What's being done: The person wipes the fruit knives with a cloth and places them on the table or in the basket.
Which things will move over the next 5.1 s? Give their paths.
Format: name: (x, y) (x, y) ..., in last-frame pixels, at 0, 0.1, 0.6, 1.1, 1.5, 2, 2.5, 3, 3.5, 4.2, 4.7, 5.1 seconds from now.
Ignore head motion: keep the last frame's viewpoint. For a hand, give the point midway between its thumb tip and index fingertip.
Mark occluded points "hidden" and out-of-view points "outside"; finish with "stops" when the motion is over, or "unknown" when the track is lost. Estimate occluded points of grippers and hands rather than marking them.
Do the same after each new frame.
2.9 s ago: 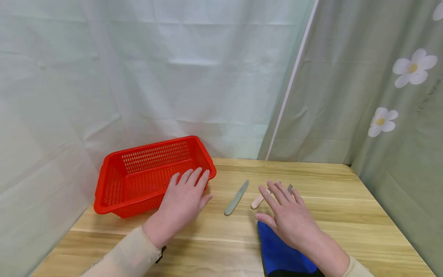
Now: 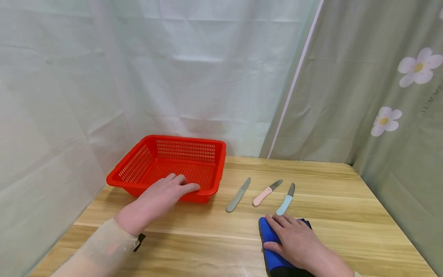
gray-green fruit knife: (239, 195) (239, 195) (239, 195) (239, 195) (239, 195) (239, 195) (239, 195) (246, 184) (247, 184) (246, 186) (244, 189) (240, 190)
left hand: (181, 195) (180, 195) (186, 194) (209, 188) (234, 197) (243, 199) (241, 197) (239, 197) (237, 200) (231, 194) (229, 197) (227, 195)
right hand: (257, 231) (257, 231) (257, 229) (258, 230) (257, 231) (255, 234) (257, 235) (260, 238) (257, 241) (260, 236) (263, 235) (265, 232)

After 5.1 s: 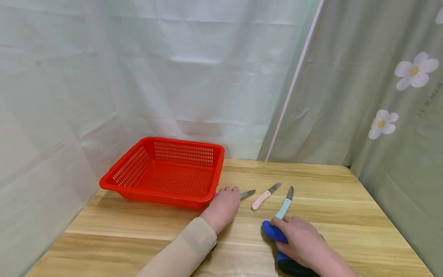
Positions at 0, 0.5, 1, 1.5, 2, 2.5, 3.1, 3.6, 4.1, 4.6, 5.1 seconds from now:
blue cloth with black edging: (287, 249) (289, 241) (289, 233) (284, 223) (277, 216) (262, 213) (261, 214) (262, 214) (264, 213) (267, 211) (271, 208)
left hand: (226, 199) (229, 198) (227, 204) (220, 205) (217, 202) (219, 203) stops
right hand: (265, 236) (267, 226) (269, 214) (264, 203) (257, 193) (240, 197) (238, 200) (239, 200) (241, 199) (243, 196) (249, 191)

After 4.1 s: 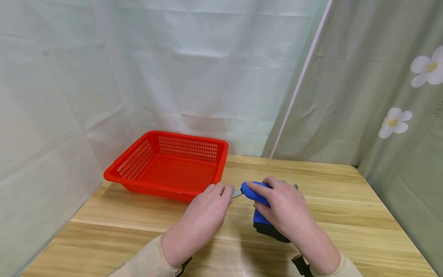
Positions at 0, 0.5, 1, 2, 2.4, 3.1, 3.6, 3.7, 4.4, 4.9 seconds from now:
blue cloth with black edging: (266, 211) (269, 209) (274, 206) (280, 203) (279, 202) (266, 208) (264, 210) (264, 209) (265, 210) (268, 208)
right hand: (244, 196) (246, 193) (252, 189) (261, 184) (261, 183) (244, 193) (242, 196) (242, 196) (243, 196) (245, 194)

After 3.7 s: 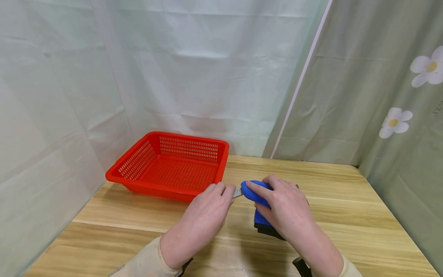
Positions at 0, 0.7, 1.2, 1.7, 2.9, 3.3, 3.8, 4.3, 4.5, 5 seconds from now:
blue cloth with black edging: (265, 209) (266, 210) (269, 208) (273, 207) (280, 206) (282, 204) (280, 204) stops
right hand: (243, 196) (244, 196) (246, 194) (252, 190) (262, 187) (264, 185) (262, 185) (259, 185) stops

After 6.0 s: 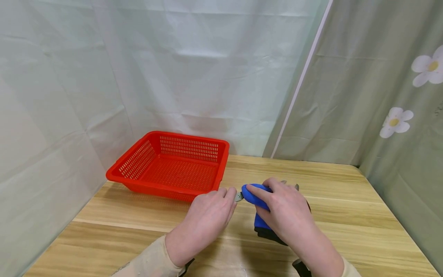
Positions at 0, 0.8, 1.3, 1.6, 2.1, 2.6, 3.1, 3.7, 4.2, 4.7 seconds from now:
blue cloth with black edging: (267, 214) (266, 214) (269, 212) (270, 210) (275, 208) (279, 205) (286, 203) (269, 207) (266, 210) (268, 210)
right hand: (243, 199) (243, 200) (245, 198) (246, 196) (253, 191) (260, 187) (266, 185) (247, 192) (243, 197) (244, 197)

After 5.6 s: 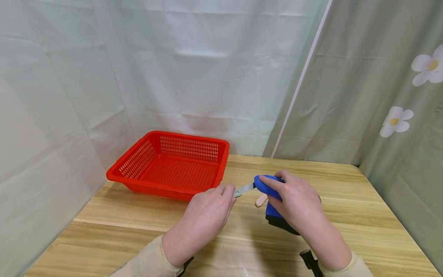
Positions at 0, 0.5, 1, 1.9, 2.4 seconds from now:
gray-green fruit knife: (237, 193) (236, 193) (235, 193) (216, 174) (199, 160)
left hand: (224, 201) (224, 201) (223, 198) (199, 182) (186, 166)
right hand: (256, 189) (261, 187) (264, 185) (259, 188) (248, 193)

